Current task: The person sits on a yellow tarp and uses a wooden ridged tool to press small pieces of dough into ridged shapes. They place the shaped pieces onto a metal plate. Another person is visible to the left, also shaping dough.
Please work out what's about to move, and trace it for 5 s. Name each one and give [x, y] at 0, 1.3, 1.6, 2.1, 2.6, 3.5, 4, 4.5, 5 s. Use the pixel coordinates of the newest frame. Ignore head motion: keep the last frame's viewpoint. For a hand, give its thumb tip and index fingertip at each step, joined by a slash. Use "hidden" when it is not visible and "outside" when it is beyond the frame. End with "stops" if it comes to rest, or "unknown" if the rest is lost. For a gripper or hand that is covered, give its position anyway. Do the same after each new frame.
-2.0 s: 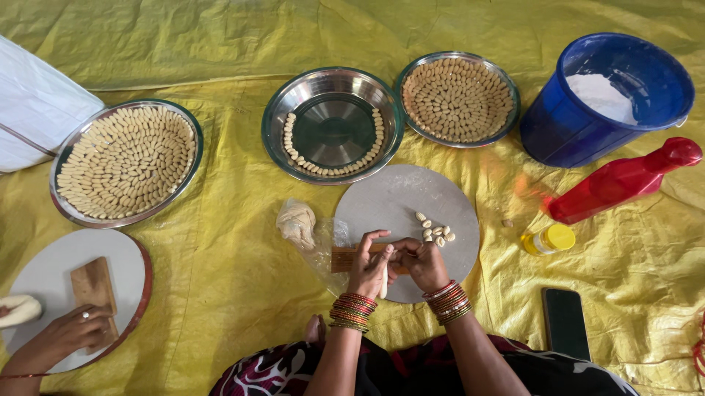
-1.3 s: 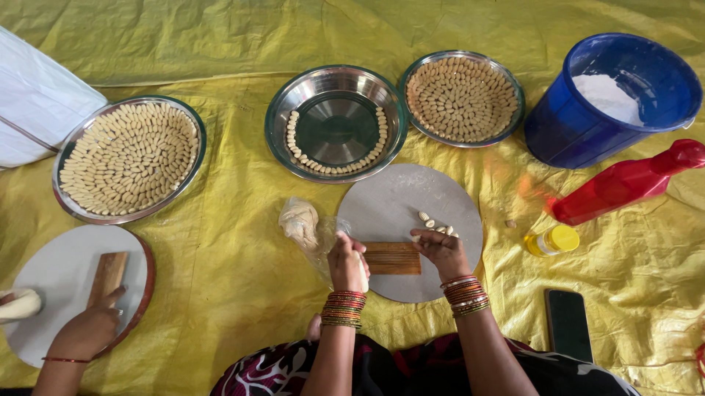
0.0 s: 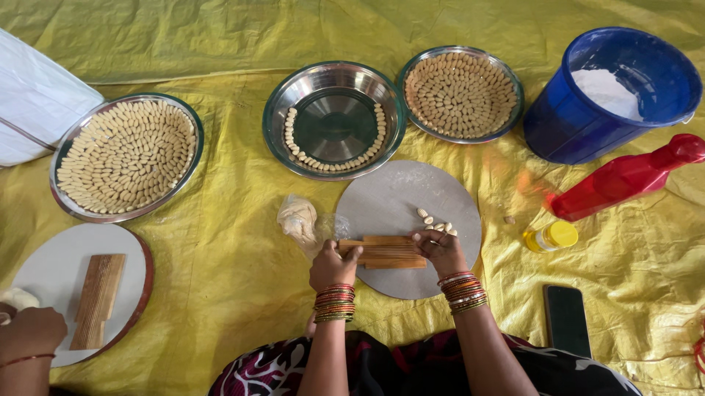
ridged wooden paddle: [383, 252] [386, 251] [389, 253] [390, 252] [386, 257] [384, 258] [385, 258] [366, 258] [366, 258]
small roll of dough: hidden [347, 250] [345, 250] [343, 249] hidden hidden hidden [362, 271] [373, 282]
small dough piece: [416, 238] [399, 247] [403, 248] [406, 249] [408, 254] [401, 257] [423, 252] [445, 247] [448, 248]
left hand: [364, 246]/[336, 247] [365, 235]/[353, 246] [363, 236]/[353, 248] [361, 234]/[349, 246] [352, 241]/[342, 252] [346, 242]/[337, 251] [340, 248]/[332, 250] [361, 231]/[360, 235] [379, 238]/[370, 225]
right hand: [417, 238]/[412, 236] [404, 247]/[405, 245] [411, 247]/[411, 246] [424, 246]/[418, 242] [422, 246]/[420, 243] [401, 255]/[407, 255] [453, 236]/[449, 232] [442, 227]/[441, 227] [379, 266]/[378, 263]

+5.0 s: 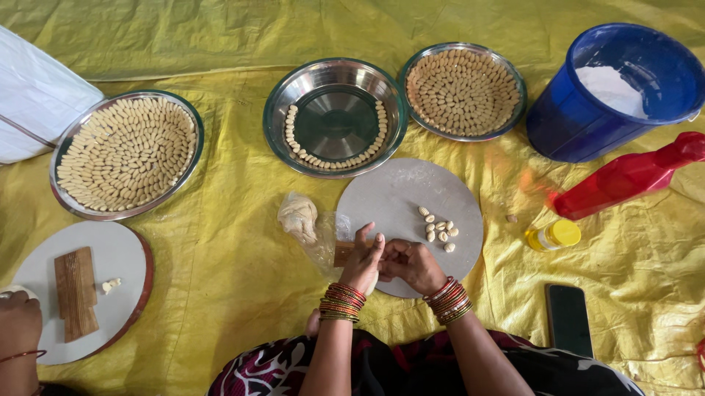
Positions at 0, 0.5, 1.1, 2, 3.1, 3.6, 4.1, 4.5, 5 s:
ridged wooden paddle: [346, 254] [346, 254] [346, 254] [346, 254] [384, 258] [386, 255] [378, 248] stops
small roll of dough: [373, 282] [377, 273] [380, 263] [374, 274] hidden hidden [343, 248] [338, 248] [333, 248]
small dough piece: hidden [391, 251] [399, 243] [408, 233] [416, 233] [418, 235] [398, 245] [386, 249] [389, 249]
left hand: [380, 237]/[371, 224] [388, 241]/[387, 229] [378, 236]/[365, 221] [373, 237]/[358, 216] [358, 247]/[332, 245] [363, 238]/[350, 253] [365, 235]/[354, 249] [358, 235]/[349, 249] [354, 236]/[342, 249]
right hand: [380, 265]/[379, 262] [386, 253]/[390, 248] [383, 260]/[378, 251] [412, 236]/[407, 229] [415, 232]/[411, 234] [418, 235]/[413, 233] [400, 245]/[397, 241] [388, 250]/[389, 246] [392, 250]/[393, 246]

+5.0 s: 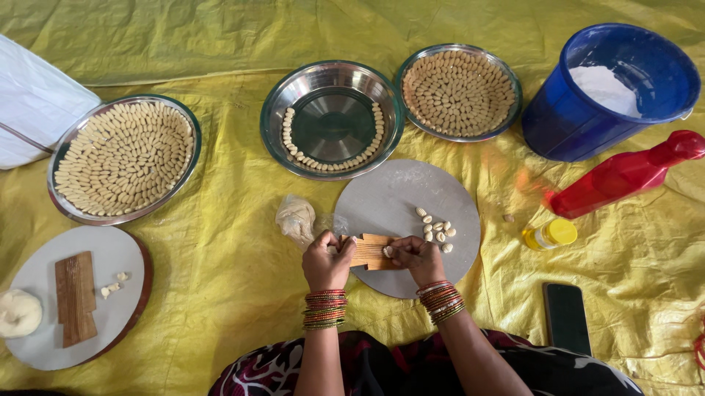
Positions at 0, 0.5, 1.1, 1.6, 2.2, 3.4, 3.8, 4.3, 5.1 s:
ridged wooden paddle: [372, 251] [377, 251] [377, 252] [376, 251] [383, 264] stops
small roll of dough: [332, 251] hidden hidden hidden [370, 277] [376, 313] [356, 333] [380, 339] [397, 331]
small dough piece: [388, 251] [395, 251] [401, 252] [427, 251] [460, 249] stops
small dough piece: hidden hidden hidden hidden hidden hidden hidden [465, 257] [404, 308]
left hand: [352, 238]/[340, 251] [351, 237]/[339, 251] [353, 237]/[339, 250] [343, 239]/[332, 251] [362, 235]/[363, 229] [364, 275]/[362, 269] [363, 325]/[349, 297] [377, 315]/[380, 333] [386, 296]/[403, 299]
right hand: [390, 251]/[392, 247] [403, 251]/[403, 248] [405, 246]/[403, 240] [432, 243]/[431, 239] [396, 263]/[385, 247] [466, 246]/[466, 236] [472, 258]/[475, 253] [467, 255]/[458, 258] [404, 307]/[397, 303]

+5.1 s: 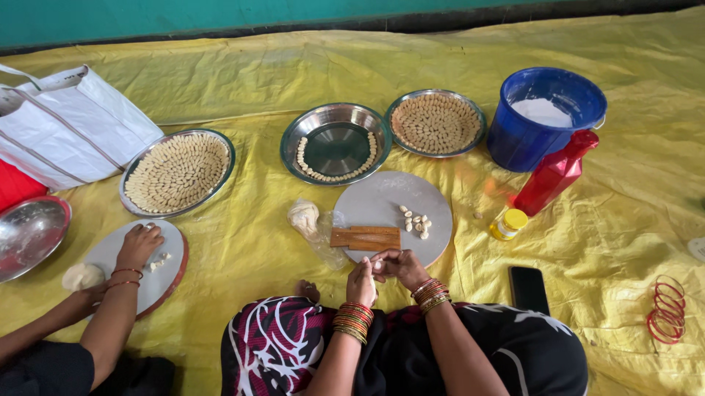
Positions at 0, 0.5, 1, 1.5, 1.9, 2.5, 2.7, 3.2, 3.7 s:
small roll of dough: [373, 287] [369, 288] [351, 267] hidden hidden hidden hidden hidden hidden
small dough piece: [378, 265] [399, 248] [416, 234] [394, 238] [402, 233] [382, 238] [385, 238] [390, 240] [395, 241]
left hand: [365, 258]/[380, 263] [360, 267]/[366, 275] [353, 253]/[355, 243] [339, 238]/[339, 246] [351, 231]/[344, 247] [355, 231]/[349, 244] [354, 230]/[349, 241] [353, 230]/[350, 238] [354, 230]/[346, 244]
right hand: [378, 264]/[372, 262] [367, 270]/[367, 266] [419, 238]/[417, 232] [395, 238]/[394, 234] [403, 230]/[399, 233] [382, 238]/[383, 236] [385, 238]/[387, 236] [395, 241]/[395, 238] [399, 241]/[400, 241]

